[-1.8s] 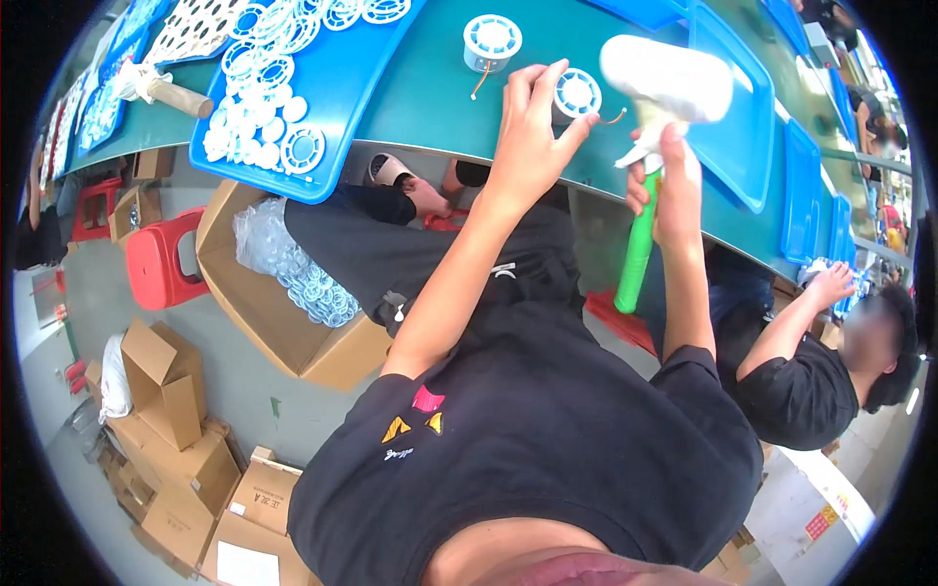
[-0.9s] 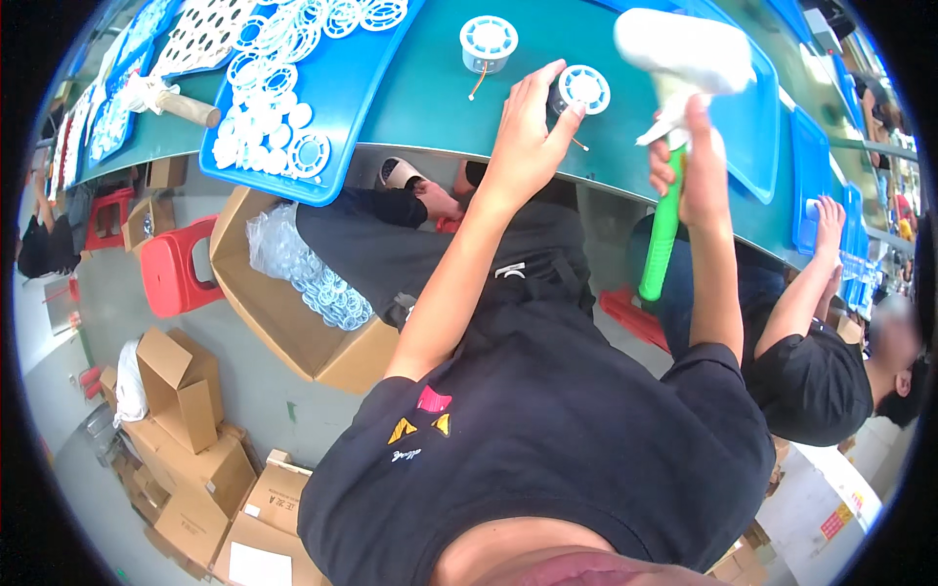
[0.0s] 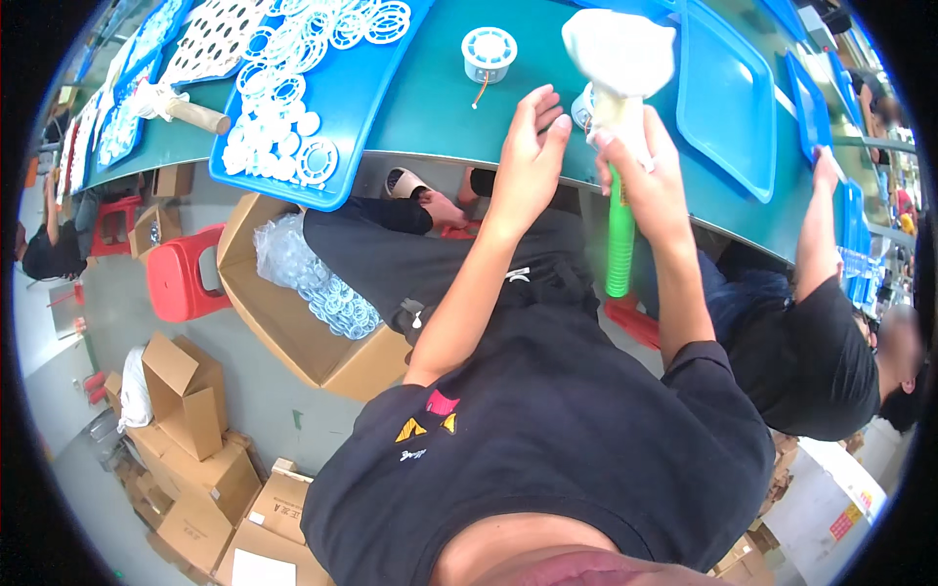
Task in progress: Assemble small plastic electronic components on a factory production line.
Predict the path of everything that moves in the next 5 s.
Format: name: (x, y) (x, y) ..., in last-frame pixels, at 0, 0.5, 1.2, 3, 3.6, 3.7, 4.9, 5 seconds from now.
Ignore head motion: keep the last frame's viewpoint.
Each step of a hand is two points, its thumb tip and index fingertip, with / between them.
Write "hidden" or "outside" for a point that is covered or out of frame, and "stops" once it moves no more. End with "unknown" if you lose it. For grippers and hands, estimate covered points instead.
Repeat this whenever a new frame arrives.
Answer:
white-wrapped mallet with green handle: (620, 108) (596, 123) (608, 154) stops
round light-blue fan housing with wire: (585, 108) (585, 108) (717, 109) hidden hidden hidden hidden hidden
round light-blue fan housing with wire: (488, 54) (488, 54) (560, 29) (787, 163) stops
left hand: (564, 119)/(547, 90) (515, 89)/(471, 46) (588, 60)/(556, 9) (591, 9)/(605, 24) outside/(615, 24) outside/(615, 23) (608, 10)/(620, 31) (604, 8)/(615, 29)
right hand: (600, 133)/(603, 121) (595, 146)/(615, 130) (699, 109)/(724, 99) (752, 191)/(772, 202) (776, 198)/(783, 197) (776, 194)/(786, 194) (775, 208)/(771, 213) (774, 203)/(763, 209)

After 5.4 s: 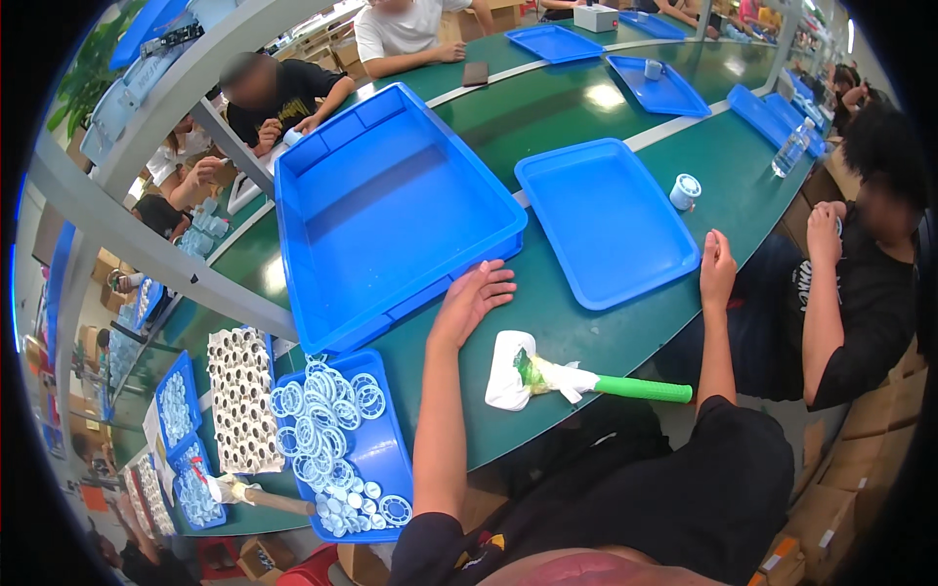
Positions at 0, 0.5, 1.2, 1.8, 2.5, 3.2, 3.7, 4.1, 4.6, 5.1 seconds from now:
right hand: (712, 235)/(709, 240) (700, 246)/(701, 241) (694, 246)/(699, 235) (691, 245)/(695, 234) (698, 246)/(706, 230) (688, 247)/(691, 238) (684, 254)/(686, 246) stops

